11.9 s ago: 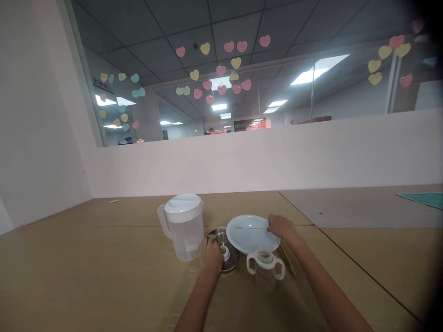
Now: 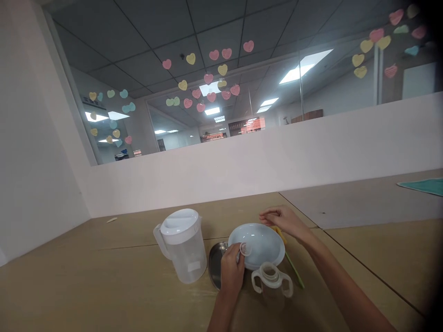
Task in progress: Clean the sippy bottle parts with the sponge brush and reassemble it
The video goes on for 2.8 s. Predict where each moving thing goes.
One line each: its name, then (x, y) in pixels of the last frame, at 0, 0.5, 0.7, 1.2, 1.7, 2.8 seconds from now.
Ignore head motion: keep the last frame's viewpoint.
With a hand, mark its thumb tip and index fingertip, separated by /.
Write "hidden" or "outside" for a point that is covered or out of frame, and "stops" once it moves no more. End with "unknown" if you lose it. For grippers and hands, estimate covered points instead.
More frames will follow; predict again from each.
thin wire cleaning brush: (258, 251) (255, 250) (253, 249) (252, 246) (248, 248) (246, 254)
left hand: (242, 249)/(248, 246) (243, 255)/(246, 253) (242, 256)/(244, 253) (244, 255)/(246, 251) (244, 254)/(246, 251) (247, 256)/(251, 261)
right hand: (262, 214)/(258, 217) (263, 222)/(261, 222) (258, 209)/(263, 233) (250, 213)/(261, 236) (244, 218)/(256, 238) (242, 239)/(243, 242)

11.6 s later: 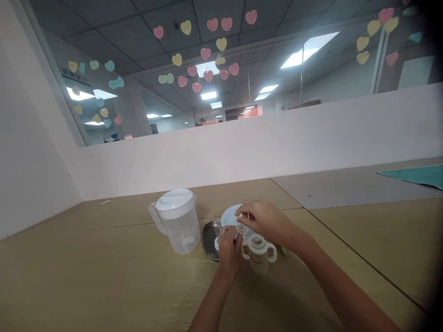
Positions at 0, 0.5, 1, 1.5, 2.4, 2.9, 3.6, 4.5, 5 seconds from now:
thin wire cleaning brush: (244, 219) (233, 230) (227, 225) (230, 218) (245, 229) (241, 230) (232, 234) stops
clear silicone bottle nipple: (240, 228) (236, 227) (236, 222) (235, 225) (236, 232) (235, 221) (242, 211) (252, 228) (254, 235)
white screw collar ring: (217, 243) (217, 243) (217, 243) (217, 243) (217, 243) (217, 243) hidden (216, 224) (237, 225)
left hand: (241, 232)/(244, 234) (237, 229)/(241, 228) (236, 226)/(241, 228) (233, 227)/(237, 224) (238, 233)/(241, 234) (234, 230)/(237, 229) (219, 235)/(221, 237) (213, 225)/(214, 219) (235, 234)/(237, 234)
right hand: (240, 216)/(238, 221) (241, 221)/(245, 232) (239, 210)/(240, 219) (258, 202)/(256, 205) (259, 220)/(254, 217) (236, 223)/(233, 225) (245, 211)/(244, 212) (261, 235)/(252, 234) (240, 231)/(228, 221)

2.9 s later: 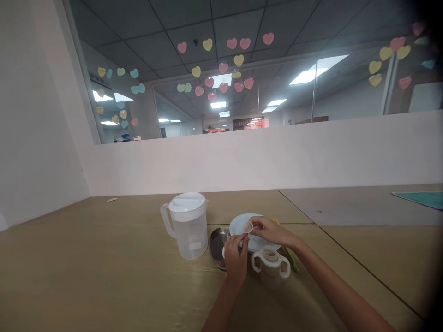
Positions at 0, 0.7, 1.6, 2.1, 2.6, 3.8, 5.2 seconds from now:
clear silicone bottle nipple: (248, 229) (254, 220) (267, 237) (270, 244) (273, 251) (273, 251) (270, 246)
white screw collar ring: (224, 252) hidden (229, 229) (253, 232) (303, 202) (273, 217) (269, 248)
left hand: (246, 238)/(249, 237) (229, 242)/(231, 245) (226, 230)/(226, 225) (251, 241)/(254, 241) (246, 250)/(256, 245) (260, 241)/(255, 227) (269, 265)/(261, 244)
right hand: (250, 231)/(246, 232) (257, 220)/(255, 221) (277, 245)/(266, 243) (256, 239)/(243, 228) (301, 204)/(293, 197) (265, 217)/(267, 215) (275, 267)/(265, 259)

